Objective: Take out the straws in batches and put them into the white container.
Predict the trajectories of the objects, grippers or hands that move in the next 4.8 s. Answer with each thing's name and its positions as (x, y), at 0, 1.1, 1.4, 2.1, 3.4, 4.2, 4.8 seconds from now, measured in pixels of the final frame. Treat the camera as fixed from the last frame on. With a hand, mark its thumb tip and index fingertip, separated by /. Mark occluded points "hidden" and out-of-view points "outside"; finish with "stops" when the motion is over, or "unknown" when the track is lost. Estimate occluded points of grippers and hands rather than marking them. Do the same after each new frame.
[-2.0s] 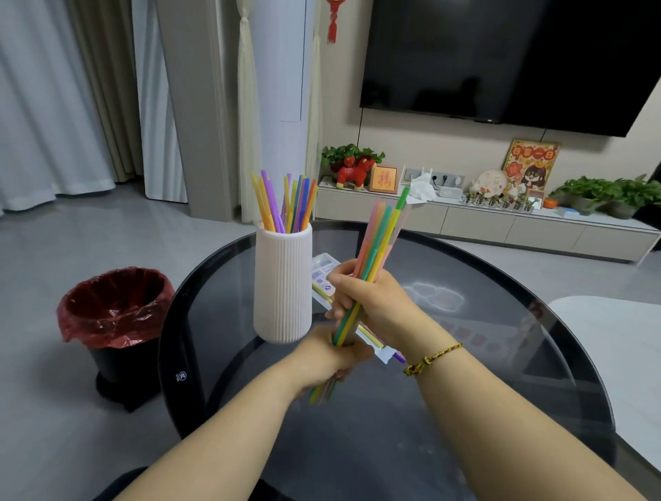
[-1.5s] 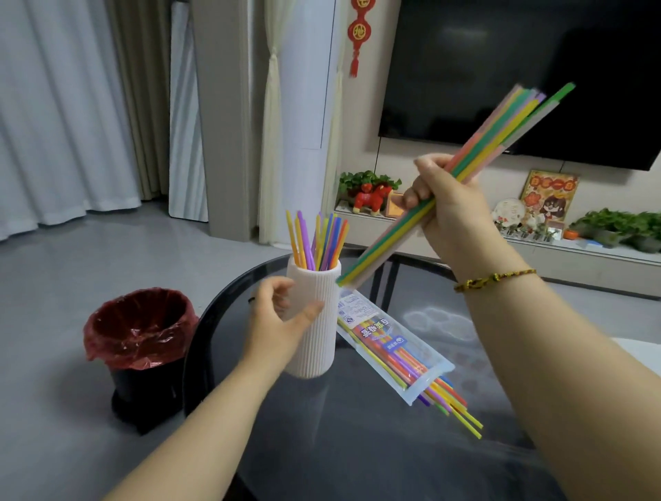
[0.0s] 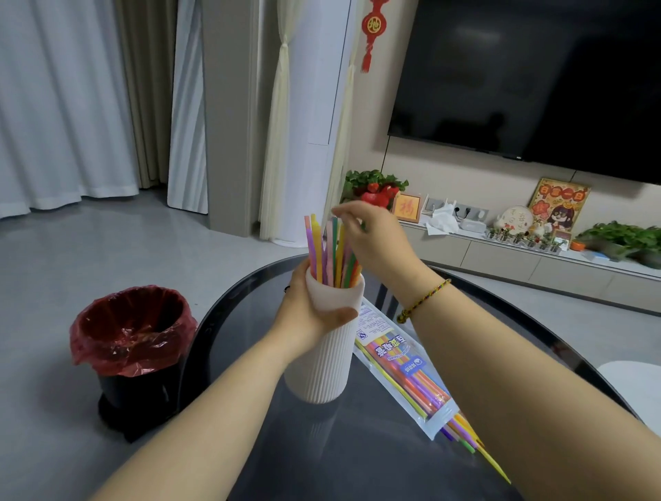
bunch of orange, yellow and blue straws: hidden hidden hidden (447, 399) (503, 431) (611, 431) (613, 422)
left hand: (362, 304)/(327, 255) (378, 367)/(381, 352) (424, 428)/(421, 388) (421, 429)/(415, 388) (421, 429)/(415, 388) (469, 387)/(469, 347) (559, 423)/(538, 419)
right hand: (345, 210)/(330, 203) (471, 338)/(463, 318) (476, 425)/(480, 402) (472, 419)/(474, 412) (559, 468)/(559, 481) outside (631, 408)/(630, 420)

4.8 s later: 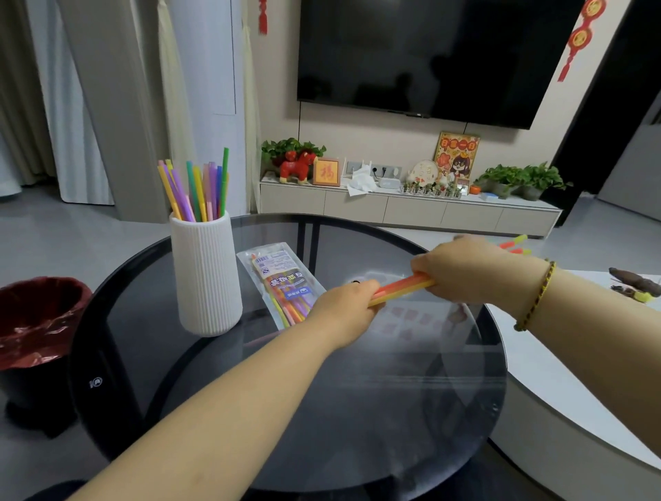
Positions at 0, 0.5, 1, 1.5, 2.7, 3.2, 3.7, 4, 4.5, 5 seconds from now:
bunch of orange, yellow and blue straws: (413, 283) (321, 219) (275, 270) (276, 277) (296, 141) (239, 135) (212, 174) (207, 172) (201, 193) (201, 193)
left hand: (381, 294)/(373, 297) (327, 257)/(320, 272) (300, 302)/(295, 309) (298, 302)/(294, 310) (186, 239)/(184, 228) (231, 231)/(165, 173) (229, 222)/(195, 189) (229, 224)/(193, 189) (220, 223)/(208, 193) (227, 224)/(205, 196)
right hand: (420, 269)/(421, 278) (327, 209)/(342, 192) (239, 251)/(237, 241) (243, 246)/(244, 246) (263, 134)/(254, 137) (213, 136)/(205, 141) (195, 149)/(210, 130) (201, 132)/(201, 125) (172, 122)/(176, 84) (192, 149)/(196, 157)

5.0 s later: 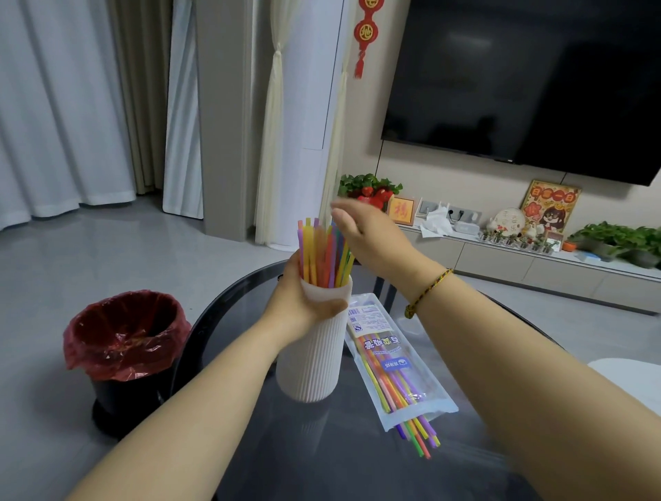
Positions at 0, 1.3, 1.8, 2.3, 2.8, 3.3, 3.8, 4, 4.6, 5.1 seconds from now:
bunch of purple, yellow, green and pink straws: hidden (383, 381) (412, 407) (427, 423) (420, 405) (496, 444) (588, 458) (620, 440) (526, 368) (405, 345)
left hand: (352, 293)/(329, 256) (378, 416)/(385, 386) (377, 416)/(384, 386) (377, 417)/(384, 387) (377, 417)/(386, 386) (379, 420)/(385, 387) (379, 412)/(384, 383) (387, 392)/(391, 364) (566, 444)/(539, 379) (435, 384)/(431, 407)
right hand: (333, 212)/(329, 216) (401, 415)/(418, 404) (455, 452)/(475, 471) (446, 455)/(457, 468) (445, 441)/(451, 445) (569, 500)/outside outside outside (569, 347)/(607, 375) (488, 320)/(512, 241)

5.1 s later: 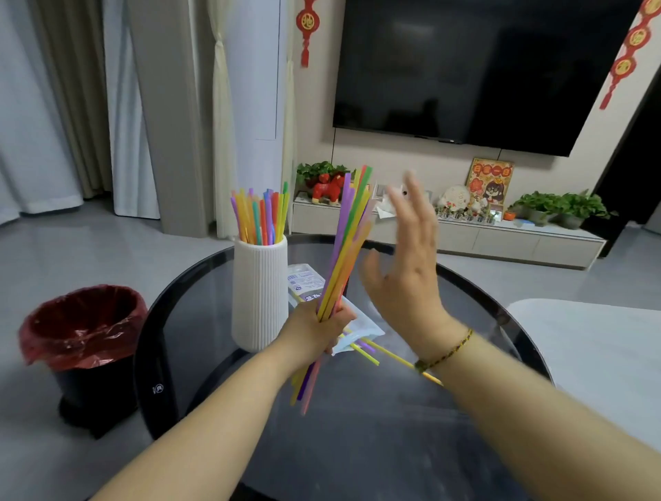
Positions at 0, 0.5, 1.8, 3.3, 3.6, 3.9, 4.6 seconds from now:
bunch of purple, yellow, green and pink straws: (334, 287) (320, 300) (358, 172) (258, 214) (257, 222) (264, 222) hidden
left hand: (350, 307)/(345, 321) (335, 324)/(329, 337) (256, 261)/(227, 224) (280, 269)/(254, 232) (278, 270)/(253, 231) (278, 268)/(255, 230) (247, 288)/(216, 271)
right hand: (368, 241)/(376, 178) (296, 263)/(304, 276) (331, 147)/(332, 149) (250, 185)/(244, 197) (229, 173)/(223, 148) (245, 178)/(244, 159) (359, 294)/(363, 283)

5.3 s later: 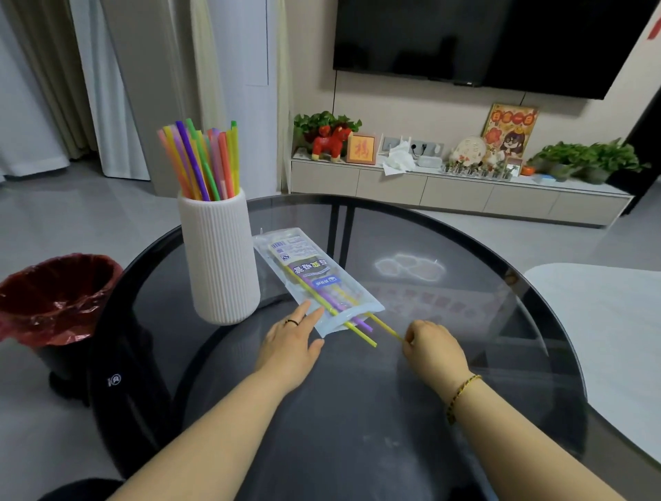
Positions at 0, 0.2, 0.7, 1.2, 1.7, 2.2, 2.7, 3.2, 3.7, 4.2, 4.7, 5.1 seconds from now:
small bunch of yellow and purple straws: (336, 306) (337, 307) (331, 302) (414, 315) (510, 314) (371, 303) (288, 284) (277, 276) (269, 302) (282, 273) (334, 118) (275, 75)
left hand: (320, 332)/(320, 299) (317, 329)/(320, 299) (317, 327)/(320, 301) (317, 328)/(318, 301) (316, 307)/(333, 276) (362, 311)/(376, 336) (324, 266)/(333, 289) (309, 281)/(308, 289) (302, 310)/(306, 327) (282, 318)/(279, 344) (186, 225)/(180, 215) (251, 223)/(168, 159)
right hand: (412, 335)/(413, 338) (384, 320)/(384, 339) (359, 311)/(360, 309) (449, 314)/(439, 308) (538, 296)/(517, 290) (379, 272)/(374, 273) (282, 194)/(275, 184) (242, 177)/(242, 189) (244, 233)/(228, 243) (252, 257)/(251, 279) (302, 114)/(295, 149) (237, 77)/(235, 123)

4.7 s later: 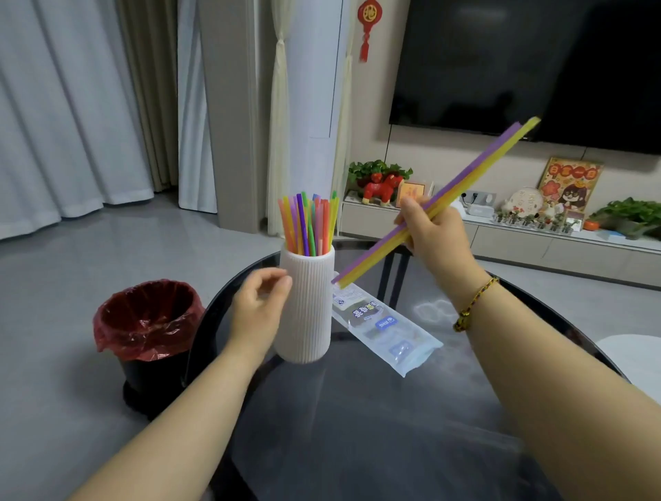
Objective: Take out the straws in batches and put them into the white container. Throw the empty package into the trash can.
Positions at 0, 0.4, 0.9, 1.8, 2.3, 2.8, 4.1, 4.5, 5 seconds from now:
small bunch of yellow and purple straws: (436, 205) (387, 168) (338, 193) hidden hidden hidden hidden hidden hidden
clear plastic straw package: (379, 324) (379, 324) (379, 324) (379, 324) (379, 324) (376, 322) (150, 241) (69, 312) (129, 293)
left hand: (291, 277)/(291, 269) (338, 276)/(275, 218) (334, 266)/(321, 245) (331, 274)/(311, 241) (329, 324)/(289, 266) (333, 314)/(298, 270) (125, 335)/(121, 318) (16, 358)/(15, 363) (94, 286)/(99, 281)
right hand: (400, 194)/(396, 225) (351, 165)/(345, 199) (327, 154)/(362, 122) (302, 201)/(296, 185) (377, 292)/(375, 279) (388, 346)/(418, 313) (213, 301)/(206, 299) (195, 347)/(209, 322) (197, 347)/(209, 324)

